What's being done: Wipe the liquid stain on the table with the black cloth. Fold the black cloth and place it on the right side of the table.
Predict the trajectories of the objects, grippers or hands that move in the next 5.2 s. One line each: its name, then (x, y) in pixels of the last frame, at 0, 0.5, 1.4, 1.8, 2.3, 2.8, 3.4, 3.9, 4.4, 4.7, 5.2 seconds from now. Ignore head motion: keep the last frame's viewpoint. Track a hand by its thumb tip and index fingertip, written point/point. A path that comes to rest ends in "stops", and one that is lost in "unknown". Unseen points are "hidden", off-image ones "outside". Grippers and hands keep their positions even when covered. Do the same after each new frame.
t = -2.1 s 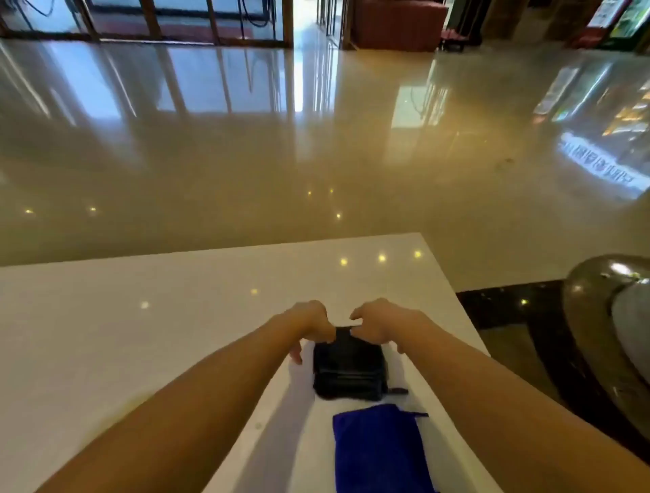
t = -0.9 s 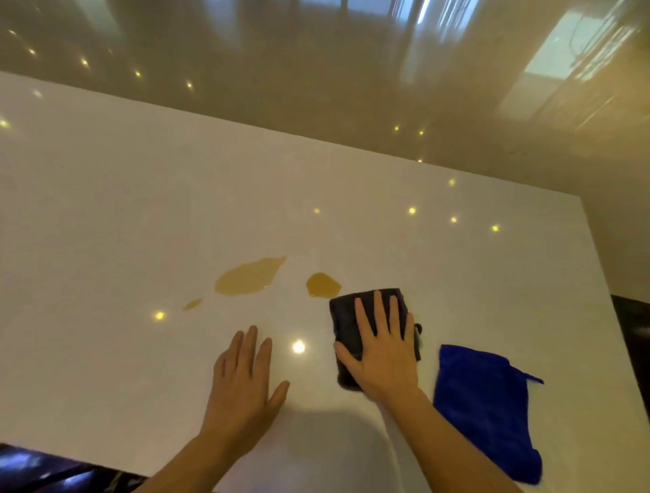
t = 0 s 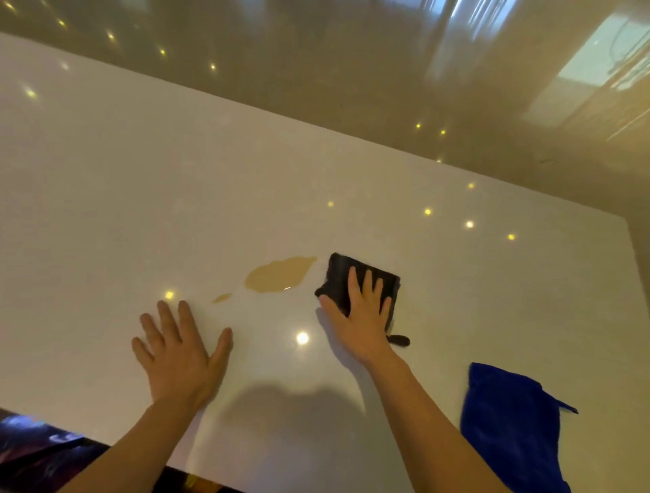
black cloth: (361, 293) (362, 300) (302, 297) (276, 282) (307, 261) (245, 285) (302, 271) (296, 316) (303, 337) (313, 347) (523, 278)
left hand: (224, 330)/(179, 307) (230, 335)/(182, 311) (228, 334)/(183, 310) (232, 332)/(184, 307) (230, 332)/(185, 310) (231, 330)/(182, 304) (233, 330)/(185, 305) (229, 334)/(182, 311) (273, 330)/(247, 306) (299, 311)/(294, 309) (531, 240)/(533, 239)
right hand: (329, 293)/(355, 267) (323, 294)/(347, 266) (292, 272)/(298, 245) (239, 292)/(237, 263) (273, 257)/(277, 229) (207, 300)/(202, 269) (262, 276)/(268, 243) (267, 348)/(248, 312) (315, 323)/(340, 286) (324, 315)/(326, 311) (588, 293)/(590, 284)

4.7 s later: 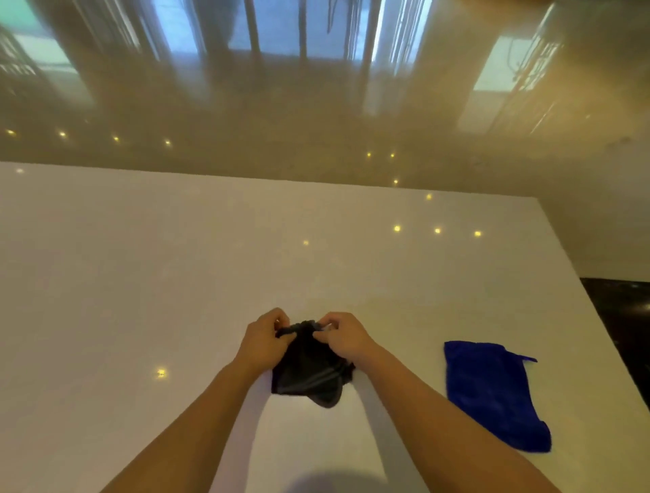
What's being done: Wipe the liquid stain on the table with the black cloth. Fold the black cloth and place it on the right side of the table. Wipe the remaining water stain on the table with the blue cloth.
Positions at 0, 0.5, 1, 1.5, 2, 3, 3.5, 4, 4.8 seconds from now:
black cloth: (311, 364) (456, 263) (480, 303) (475, 296) stops
blue cloth: (494, 393) (494, 393) (494, 393) (493, 395) (449, 384) (347, 299) (310, 439) (282, 258) (255, 371)
left hand: (291, 334)/(286, 332) (452, 232)/(453, 230) (474, 309)/(480, 306) (484, 346)/(448, 348) (431, 365)/(420, 349) (243, 343)/(207, 326) (243, 343)/(206, 328) (243, 343)/(209, 328) (188, 372)/(149, 363)
right hand: (314, 333)/(315, 329) (506, 261)/(505, 254) (529, 315)/(528, 310) (513, 343)/(524, 349) (474, 359)/(463, 353) (322, 306)/(321, 278) (274, 463)/(268, 407) (258, 257)/(274, 234) (209, 395)/(216, 354)

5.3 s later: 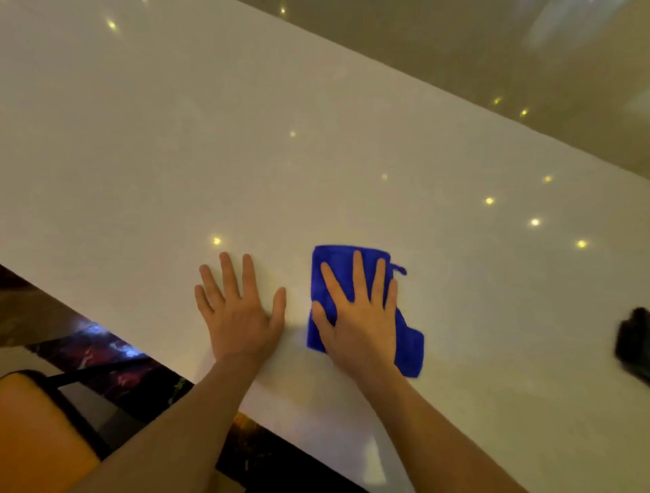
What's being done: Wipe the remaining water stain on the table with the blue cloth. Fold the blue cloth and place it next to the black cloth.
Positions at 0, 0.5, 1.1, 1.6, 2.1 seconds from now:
blue cloth: (359, 307) (383, 303) (546, 422) (632, 474) outside
left hand: (278, 290)/(244, 261) (281, 294)/(244, 262) (515, 398)/(493, 366) (621, 459)/(618, 412) outside/(599, 419)
right hand: (316, 304)/(330, 264) (346, 294)/(365, 260) (524, 398)/(576, 384) outside outside

